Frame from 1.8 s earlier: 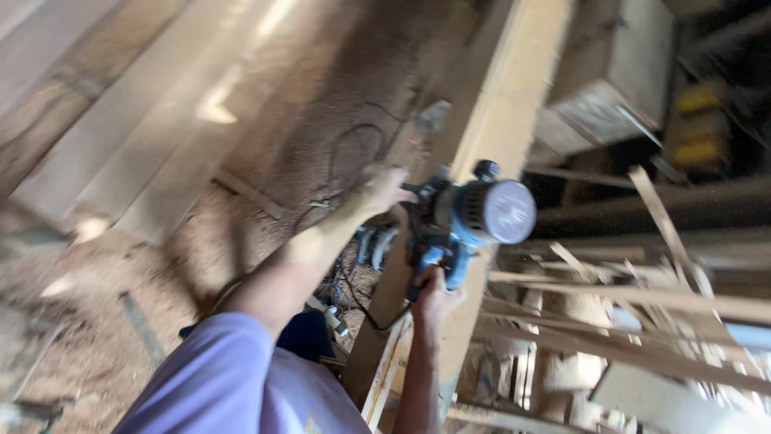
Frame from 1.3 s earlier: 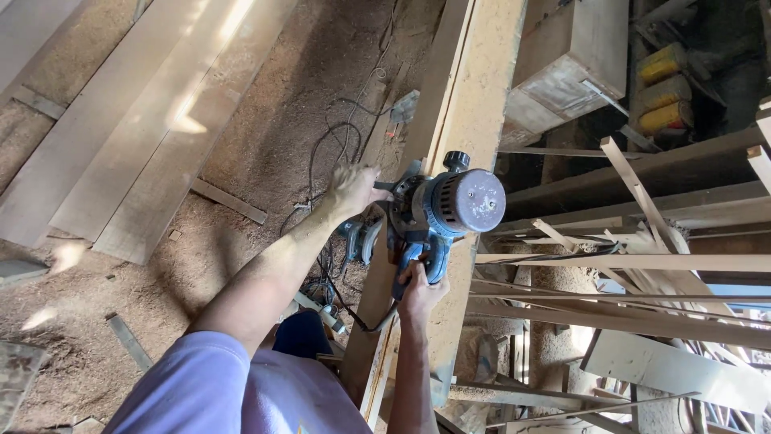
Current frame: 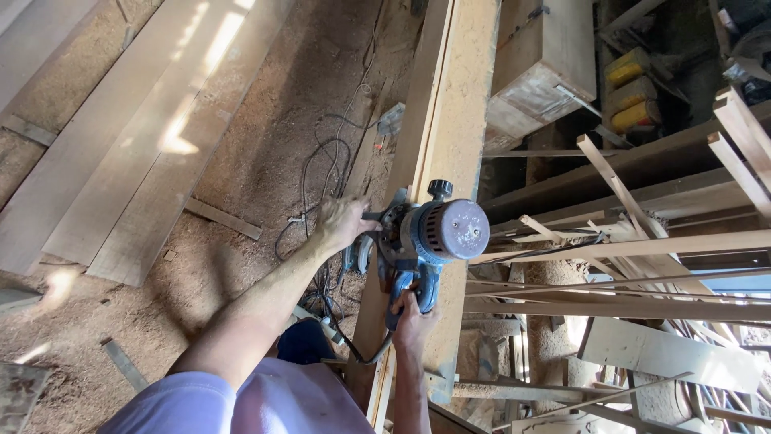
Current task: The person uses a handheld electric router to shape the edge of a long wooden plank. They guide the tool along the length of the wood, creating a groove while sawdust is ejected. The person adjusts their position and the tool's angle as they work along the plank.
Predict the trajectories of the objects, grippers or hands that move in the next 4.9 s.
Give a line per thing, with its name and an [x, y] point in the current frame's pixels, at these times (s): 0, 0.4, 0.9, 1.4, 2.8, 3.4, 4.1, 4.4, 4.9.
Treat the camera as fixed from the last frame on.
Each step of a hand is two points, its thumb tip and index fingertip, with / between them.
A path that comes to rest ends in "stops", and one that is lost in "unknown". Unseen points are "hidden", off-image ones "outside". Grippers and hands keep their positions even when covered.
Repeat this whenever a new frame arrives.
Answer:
blue electric wood router: [425, 235] [425, 248] [423, 259] [421, 269] [416, 297] [413, 300] [412, 307] [412, 310] [409, 320]
left hand: [379, 225]/[367, 213] [379, 240]/[365, 215] [378, 251]/[362, 226] [375, 260]/[356, 240] [369, 283]/[352, 258] [365, 286]/[348, 259] [363, 293]/[346, 270] [362, 298]/[344, 275] [360, 306]/[343, 283]
right hand: [403, 291]/[406, 293] [404, 306]/[403, 311] [402, 318]/[402, 318] [399, 332]/[399, 332] [393, 364]/[391, 361] [390, 369]/[390, 365] [389, 375]/[390, 372] [387, 381]/[391, 376] [385, 392]/[389, 386]

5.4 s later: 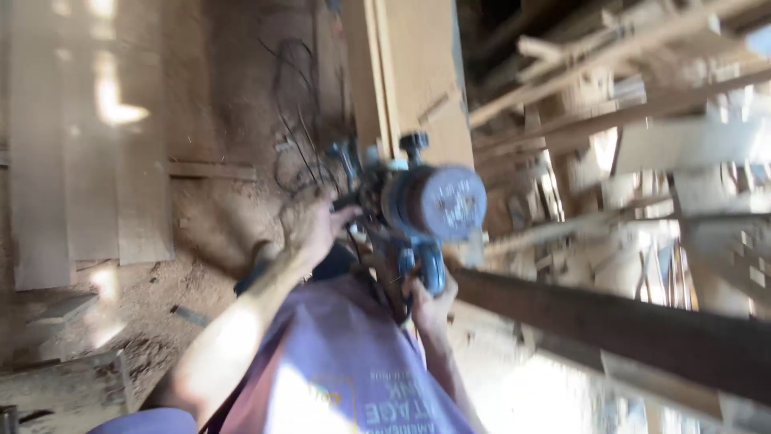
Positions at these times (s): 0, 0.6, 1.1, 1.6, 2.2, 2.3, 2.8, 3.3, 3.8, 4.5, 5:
blue electric wood router: [413, 207] [407, 192] [412, 190] [415, 197] [421, 221] [422, 225] [422, 233] [423, 240] [422, 251] [425, 256] [426, 261]
left hand: [358, 209]/[336, 199] [357, 199]/[330, 186] [361, 199]/[333, 187] [356, 207]/[332, 202] [362, 226]/[335, 220] [364, 228]/[336, 220] [362, 236]/[334, 228] [362, 240]/[336, 232] [356, 241]/[333, 240] [364, 254]/[337, 245] [364, 257]/[337, 247]
right hand: [410, 280]/[413, 273] [407, 268]/[415, 272] [410, 264]/[423, 278] [409, 267]/[413, 267] [412, 289]/[415, 290] [412, 292]/[415, 292] [412, 301]/[416, 300] [413, 308]/[417, 307] [412, 313]/[415, 315] [414, 321]/[417, 323] [414, 327]/[418, 327]

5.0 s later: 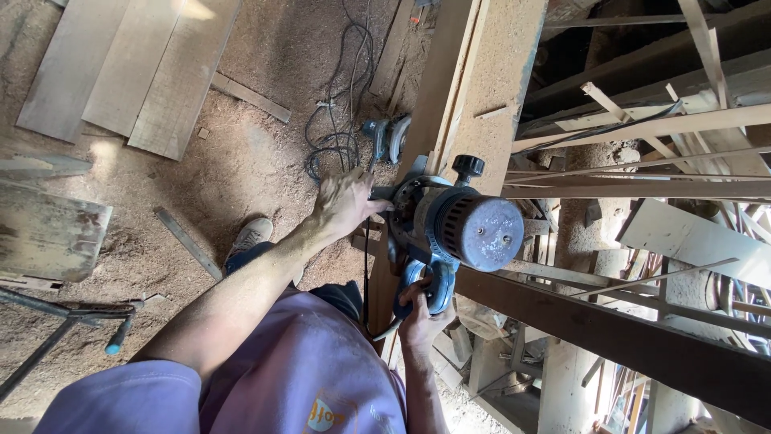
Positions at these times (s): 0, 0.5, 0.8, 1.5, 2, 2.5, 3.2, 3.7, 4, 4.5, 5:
blue electric wood router: [448, 228] [445, 236] [443, 240] [441, 248] [440, 256] [439, 267] [432, 275] [435, 274] [436, 270] [435, 278] [432, 290]
left hand: [392, 203]/[370, 186] [388, 211]/[368, 193] [385, 215]/[366, 198] [386, 224]/[363, 201] [386, 231]/[363, 207] [384, 243]/[358, 216] [377, 250]/[356, 225] [375, 247]/[360, 231] [372, 254]/[354, 239] [374, 252]/[357, 237] [371, 264]/[352, 246]
right hand: [412, 284]/[417, 285] [410, 291]/[414, 294] [409, 296]/[414, 298] [411, 307]/[414, 302] [411, 316]/[412, 312] [408, 330]/[407, 326] [400, 341]/[397, 346] [399, 331]/[402, 334] [397, 336]/[396, 343] [395, 339]/[396, 349] [392, 349]/[394, 351]

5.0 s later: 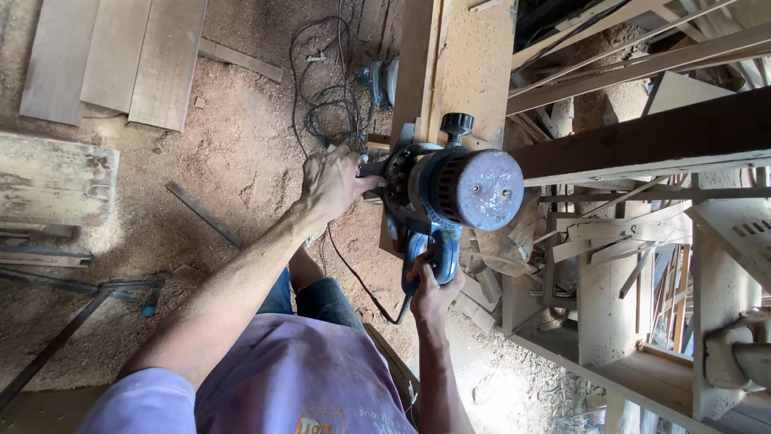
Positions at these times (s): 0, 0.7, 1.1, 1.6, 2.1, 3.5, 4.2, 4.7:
blue electric wood router: [447, 193] [446, 217] [444, 229] [441, 246] [439, 248] [435, 261] [432, 270] [437, 278]
left hand: [381, 178]/[359, 164] [378, 201]/[359, 187] [378, 210]/[356, 200] [378, 224]/[356, 211] [375, 231]/[353, 209] [372, 246]/[350, 229] [373, 254]/[348, 235] [376, 261]/[348, 245]
right hand: [414, 259]/[418, 261] [416, 283]/[419, 285] [413, 295]/[415, 303] [411, 309]/[412, 318] [413, 317]/[409, 317] [411, 336]/[410, 340] [409, 340]/[411, 344] [412, 349]/[411, 349]

